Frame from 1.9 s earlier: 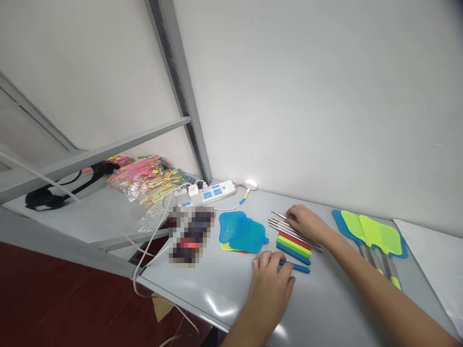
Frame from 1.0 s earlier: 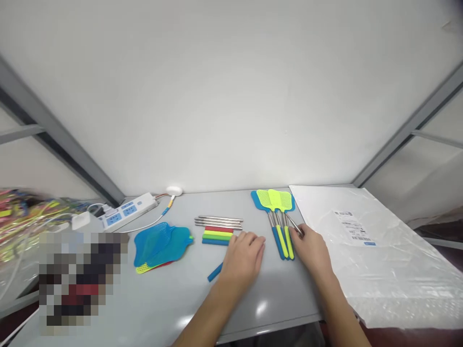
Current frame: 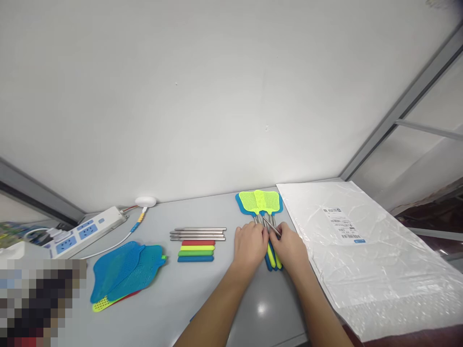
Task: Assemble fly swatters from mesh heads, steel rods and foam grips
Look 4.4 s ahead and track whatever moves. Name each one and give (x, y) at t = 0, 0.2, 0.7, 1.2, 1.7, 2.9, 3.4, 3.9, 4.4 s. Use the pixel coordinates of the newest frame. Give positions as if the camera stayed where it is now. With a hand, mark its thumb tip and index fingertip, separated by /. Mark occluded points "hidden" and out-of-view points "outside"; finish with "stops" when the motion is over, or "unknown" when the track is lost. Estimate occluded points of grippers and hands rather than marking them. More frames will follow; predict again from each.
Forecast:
blue foam grip: hidden hidden (210, 290) (193, 289) (199, 294) hidden hidden hidden hidden
telescopic steel rod: (273, 228) (277, 229) (264, 273) (237, 299) (207, 293) (179, 280) (191, 283) (188, 284) (180, 281)
left hand: (264, 228)/(263, 236) (252, 228)/(251, 240) (210, 297)/(213, 301) (186, 286)/(180, 283) (194, 289)/(195, 284) (177, 283)/(189, 300) (185, 284)/(192, 296) (189, 282)/(194, 293) (185, 280)/(194, 293)
right hand: (272, 229)/(276, 234) (275, 228)/(278, 235) (255, 271)/(259, 279) (234, 284)/(228, 324) (191, 281)/(199, 315) unknown

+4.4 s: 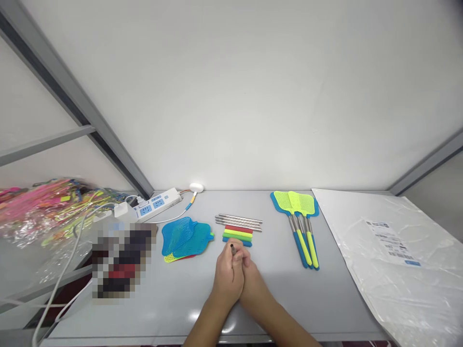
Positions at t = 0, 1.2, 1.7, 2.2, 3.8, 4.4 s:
blue foam grip: hidden outside (214, 300) (193, 300) (221, 280) (250, 278)
telescopic steel rod: (233, 250) (195, 331) (190, 267) (178, 255) (222, 242) (277, 251)
blue mesh swatter head: (177, 233) (177, 233) (177, 233) (177, 233) (276, 215) (338, 248)
left hand: (239, 249)/(244, 261) (174, 289)/(179, 330) (198, 272)/(208, 287) (175, 256)/(193, 269) (224, 283)/(237, 272) (248, 286)/(252, 286)
right hand: (232, 256)/(223, 254) outside (219, 309)/(212, 298) (231, 258)/(231, 263) (282, 216)/(278, 211) (334, 248)/(331, 260)

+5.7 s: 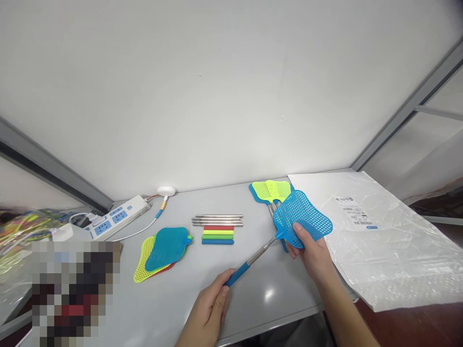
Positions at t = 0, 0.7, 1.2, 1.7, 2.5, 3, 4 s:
blue foam grip: (234, 278) (234, 281) (231, 281) (221, 277) hidden hidden (134, 293)
telescopic steel rod: (260, 252) (258, 254) (254, 255) (248, 254) (250, 272) (253, 274) (255, 259)
blue mesh swatter head: (301, 219) (298, 220) (292, 220) (294, 220) (286, 247) (299, 250) (386, 243)
left hand: (228, 286)/(235, 272) (226, 292)/(232, 275) (228, 288)/(234, 275) (215, 293)/(224, 273) (249, 281)/(248, 275) (244, 281)/(242, 300) (220, 268)/(213, 275)
right hand: (294, 226)/(298, 238) (292, 224)/(295, 238) (282, 229)/(289, 244) (280, 228)/(290, 242) (254, 262)/(259, 277) (261, 260)/(269, 278) (272, 243)/(278, 267)

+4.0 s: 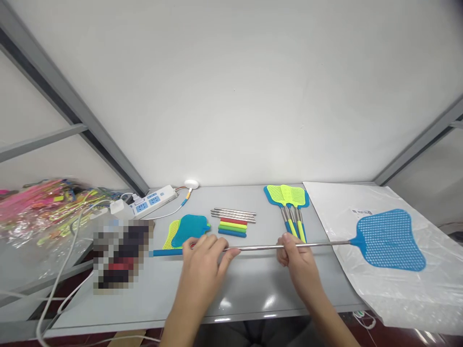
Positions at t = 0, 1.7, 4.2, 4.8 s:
blue foam grip: (171, 253) (192, 256) (183, 254) (190, 259)
telescopic steel rod: (266, 247) (314, 244) (273, 246) (257, 244)
blue mesh swatter head: (389, 240) hidden (376, 238) (329, 231)
left hand: (236, 248)/(229, 255) (177, 238)/(186, 241) (172, 241)/(177, 243) (176, 248)/(184, 251)
right hand: (283, 236)/(287, 257) (326, 227)/(335, 252) (282, 233)/(289, 255) (303, 224)/(291, 242)

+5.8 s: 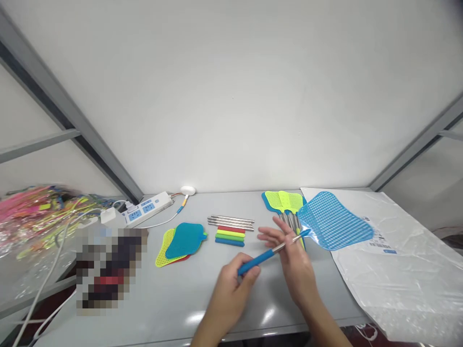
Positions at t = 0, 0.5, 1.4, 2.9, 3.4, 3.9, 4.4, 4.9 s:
blue foam grip: (255, 262) (312, 239) (297, 231) hidden hidden hidden hidden hidden
telescopic steel rod: (286, 243) (307, 219) (291, 218) (290, 218) hidden hidden hidden hidden
blue mesh swatter head: (333, 221) (295, 186) (281, 197) (280, 201) stops
blue foam grip: (229, 242) (229, 242) (229, 242) (229, 242) (229, 242) (231, 254) (236, 266) (229, 272)
telescopic steel rod: (233, 218) (233, 218) (233, 218) (233, 218) (233, 218) (231, 218) (255, 211) (255, 239)
left hand: (259, 267)/(256, 271) (280, 256)/(286, 256) (238, 244)/(241, 242) (229, 244)/(233, 243) (209, 253)/(215, 243) (220, 261)/(223, 250) (233, 271)/(234, 267) (229, 273)/(234, 274)
right hand: (285, 236)/(274, 220) (308, 228)/(312, 221) (294, 225)/(294, 223) (299, 227)/(297, 229) (245, 218)/(243, 221) (233, 217)/(232, 219) (252, 211)/(254, 210) (254, 238)/(252, 236)

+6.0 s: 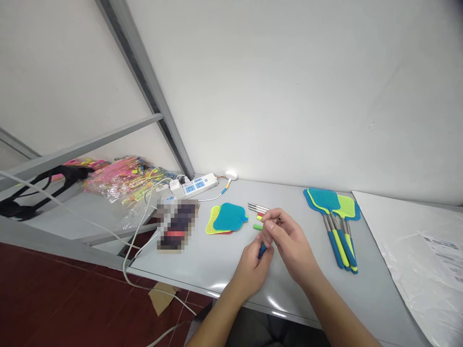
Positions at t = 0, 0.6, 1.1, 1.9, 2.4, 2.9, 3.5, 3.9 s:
blue foam grip: (262, 251) hidden hidden (260, 252) (268, 253) (258, 280) (211, 283) (213, 277)
telescopic steel rod: (272, 229) (266, 230) (269, 233) (269, 233) (295, 231) (274, 241) (207, 237) (209, 235)
left hand: (272, 246)/(276, 244) (268, 251)/(275, 243) (268, 251)/(279, 251) (269, 252)/(276, 247) (256, 273)/(256, 278) (249, 307)/(239, 327) (204, 248)/(213, 257) (206, 243)/(215, 254)
right hand: (265, 222)/(263, 226) (251, 220)/(259, 242) (253, 223)/(263, 242) (257, 223)/(263, 241) (311, 202)/(303, 223) (277, 219)/(279, 233) (217, 213)/(228, 198) (225, 216)/(230, 202)

